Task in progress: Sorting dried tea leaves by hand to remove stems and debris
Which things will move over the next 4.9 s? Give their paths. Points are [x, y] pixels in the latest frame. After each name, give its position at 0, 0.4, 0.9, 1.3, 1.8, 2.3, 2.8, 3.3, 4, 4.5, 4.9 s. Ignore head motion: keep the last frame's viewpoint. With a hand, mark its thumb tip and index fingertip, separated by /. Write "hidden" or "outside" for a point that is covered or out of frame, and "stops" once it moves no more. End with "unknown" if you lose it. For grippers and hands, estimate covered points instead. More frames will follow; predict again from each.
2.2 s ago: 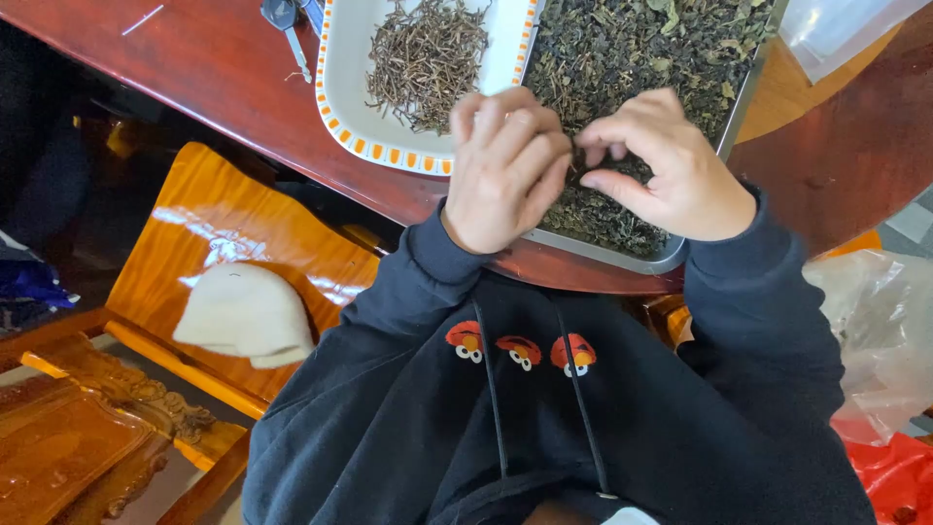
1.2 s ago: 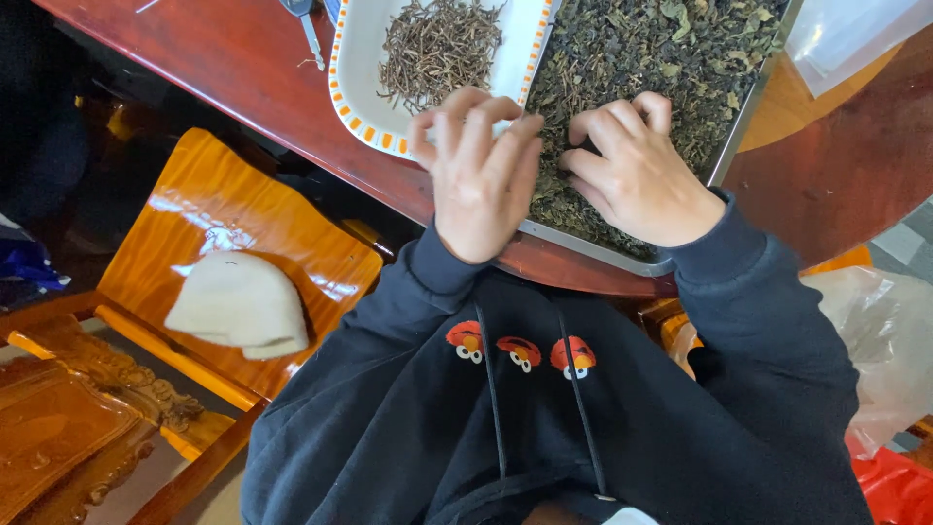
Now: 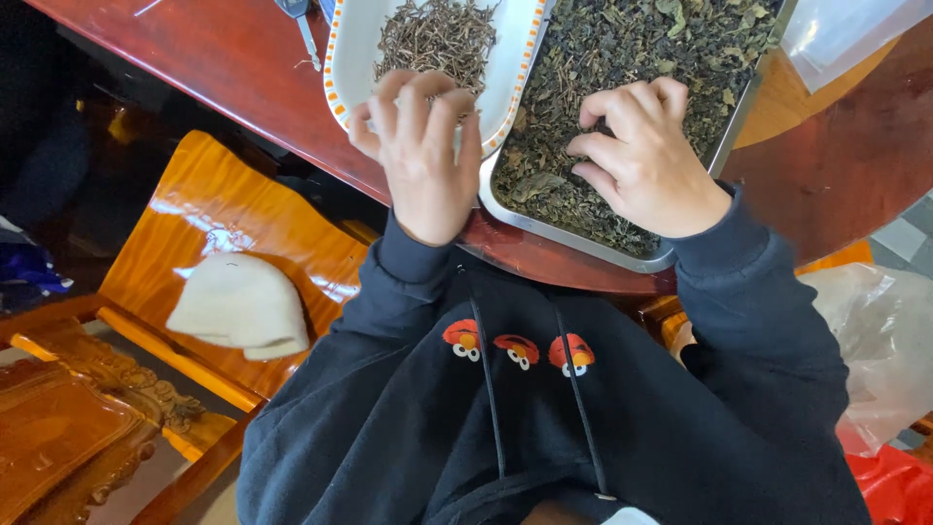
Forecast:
dried tea leaf with stem: hidden hidden [569, 157] [573, 161] [608, 157] hidden hidden hidden hidden hidden hidden
left hand: [469, 107]/[469, 107] [525, 122]/[520, 131] [562, 147]/[554, 150] [568, 153]/[562, 162] [554, 140]/[545, 154] [553, 136]/[539, 152] [564, 154]/[551, 147] [487, 95]/[480, 100] [576, 126]/[570, 129] [595, 150]/[582, 139] [578, 146]/[572, 151]
right hand: [572, 161]/[577, 150] [572, 153]/[579, 154] [582, 148]/[587, 153] [580, 156]/[586, 155] [609, 145]/[604, 143] [571, 162]/[580, 155] [586, 148]/[594, 150] [627, 105]/[628, 108] [614, 121]/[620, 123] [603, 140]/[612, 139] [610, 134]/[620, 134]

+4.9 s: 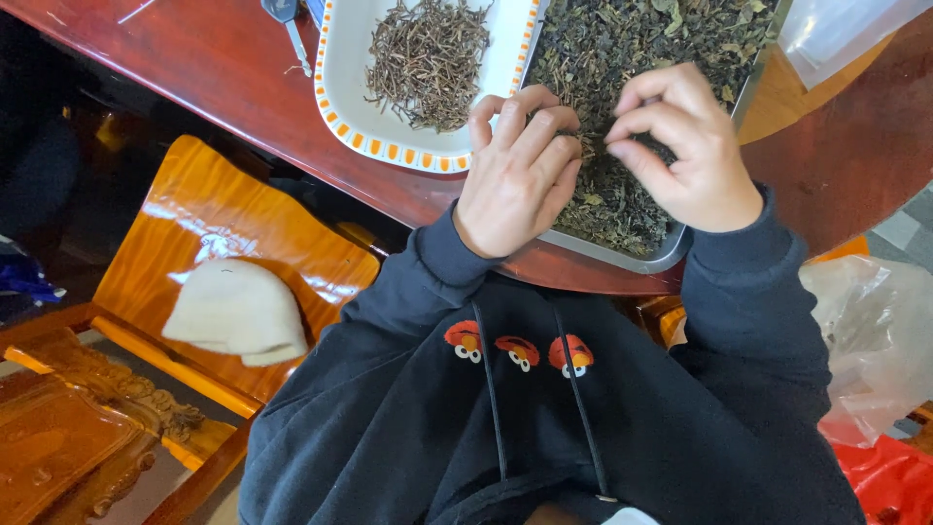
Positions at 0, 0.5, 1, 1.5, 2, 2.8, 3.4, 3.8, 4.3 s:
thin brown tea stem: hidden hidden [651, 122] [598, 162] hidden hidden hidden hidden hidden
small dried tea leaf: hidden hidden hidden hidden hidden hidden [638, 121] [666, 128] [634, 125]
left hand: [576, 150]/[570, 156] [570, 150]/[561, 154] [554, 133]/[560, 124] [590, 152]/[587, 155] [538, 123]/[537, 107] [498, 108]/[489, 91] [601, 137]/[590, 148] [591, 134]/[585, 151] [583, 146]/[592, 130]
right hand: [608, 136]/[618, 136] [677, 105]/[685, 100] [653, 114]/[661, 116] [598, 160]/[609, 157] [589, 139]/[603, 143] [591, 142]/[587, 137] [641, 108]/[640, 112] [672, 101]/[665, 101] [634, 124]/[633, 107]

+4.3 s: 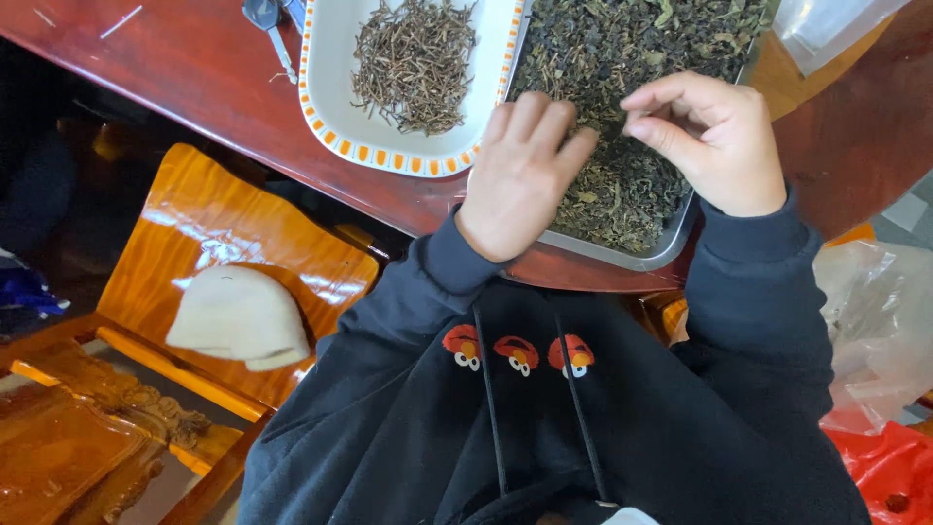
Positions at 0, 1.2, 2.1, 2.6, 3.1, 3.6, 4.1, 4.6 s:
small dried tea leaf: [628, 124] [621, 145] hidden hidden hidden hidden hidden hidden
left hand: [576, 147]/[584, 131] [578, 146]/[578, 142] [522, 127]/[532, 116] [533, 101]/[531, 95] [546, 102]/[544, 104] [554, 118]/[549, 96] [518, 120]/[553, 84] [508, 118]/[544, 87]
right hand: [628, 123]/[627, 105] [628, 145]/[619, 138] [625, 146]/[619, 127] [587, 99]/[591, 95] [579, 63]/[582, 77] [611, 135]/[601, 49] [594, 97]/[611, 28] [596, 76]/[588, 65]

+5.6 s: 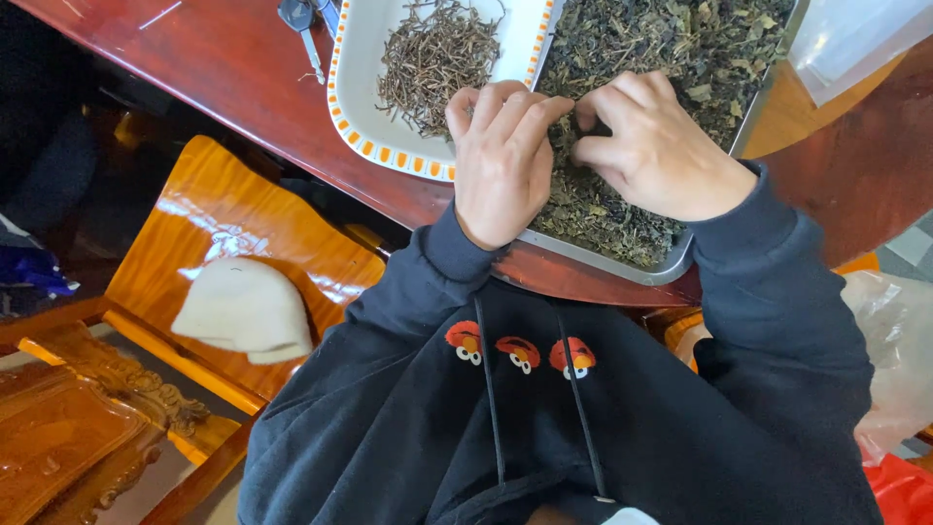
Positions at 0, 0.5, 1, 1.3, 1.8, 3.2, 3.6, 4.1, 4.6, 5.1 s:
dried tea sprig: hidden hidden hidden [638, 112] [604, 156] [608, 161] [609, 163] [605, 171] [606, 185] hidden
left hand: [528, 130]/[564, 107] [533, 129]/[567, 114] [604, 175]/[586, 184] [612, 171]/[591, 184] [591, 146]/[593, 152] [598, 153]/[596, 164] [589, 158]/[589, 167] [598, 161]/[597, 165] [602, 176]/[608, 173] [523, 133]/[540, 126]
right hand: [596, 147]/[592, 159] [593, 151]/[595, 152] [650, 96]/[626, 90] [637, 104]/[638, 105] [609, 155]/[617, 156] [612, 158]/[623, 154] [624, 158]/[632, 154] [602, 170]/[614, 171] [606, 184]/[615, 180] [634, 186]/[645, 190]

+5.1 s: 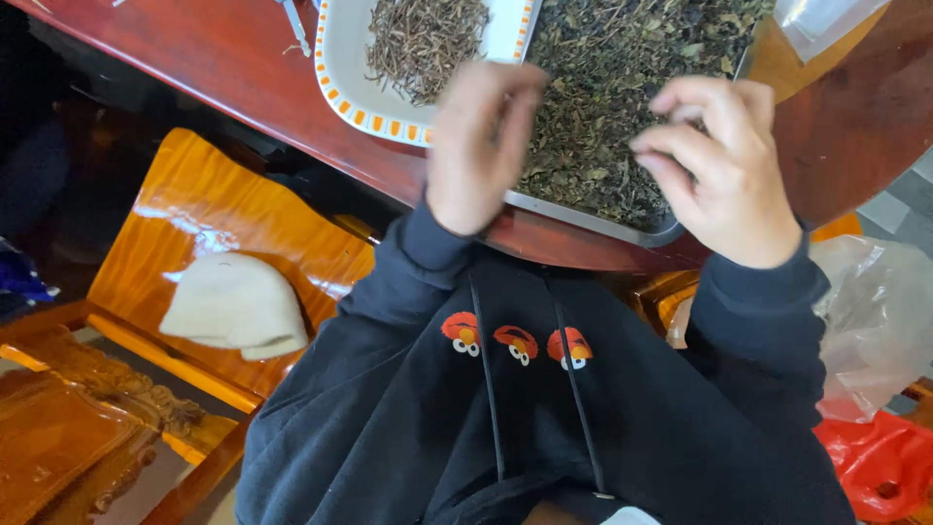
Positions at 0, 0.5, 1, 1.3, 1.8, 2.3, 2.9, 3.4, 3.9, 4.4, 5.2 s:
left hand: [523, 92]/[541, 84] [553, 122]/[556, 107] [603, 164]/[592, 160] [469, 75]/[433, 24] [562, 137]/[555, 120] [577, 157]/[572, 141] [616, 188]/[624, 174] [586, 167]/[586, 167] [516, 116]/[513, 100] [627, 163]/[618, 164] [572, 145]/[570, 134]
right hand: [633, 146]/[644, 148] [656, 182]/[655, 198] [646, 179]/[652, 175] [653, 180]/[656, 178] [640, 186]/[652, 183] [647, 177]/[643, 189] [633, 186]/[632, 194] [658, 150]/[654, 154] [627, 152]/[625, 154] [636, 162]/[637, 168] [615, 127]/[605, 134]

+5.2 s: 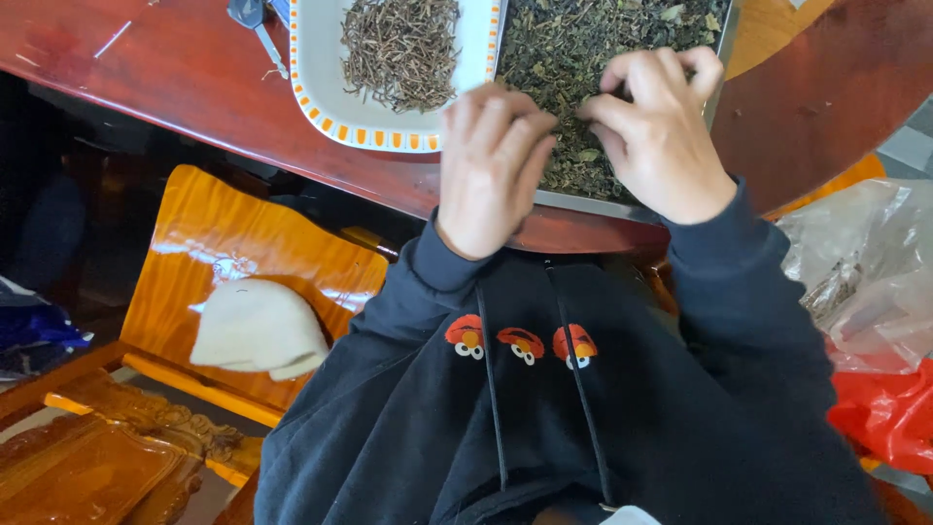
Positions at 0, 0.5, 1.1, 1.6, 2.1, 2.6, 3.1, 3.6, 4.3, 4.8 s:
left hand: [551, 131]/[548, 121] [571, 149]/[569, 136] [587, 161]/[598, 148] [580, 160]/[585, 157] [548, 154]/[558, 159] [552, 167]/[556, 175] [568, 170]/[554, 186] [581, 168]/[577, 169] [576, 172]/[574, 173] [574, 173]/[572, 173]
right hand: [597, 106]/[587, 115] [606, 110]/[600, 132] [606, 162]/[601, 134] [593, 163]/[594, 138] [680, 126]/[667, 124] [638, 81]/[647, 83] [645, 70]/[648, 53] [649, 67]/[644, 80] [683, 66]/[674, 61] [630, 95]/[636, 92]

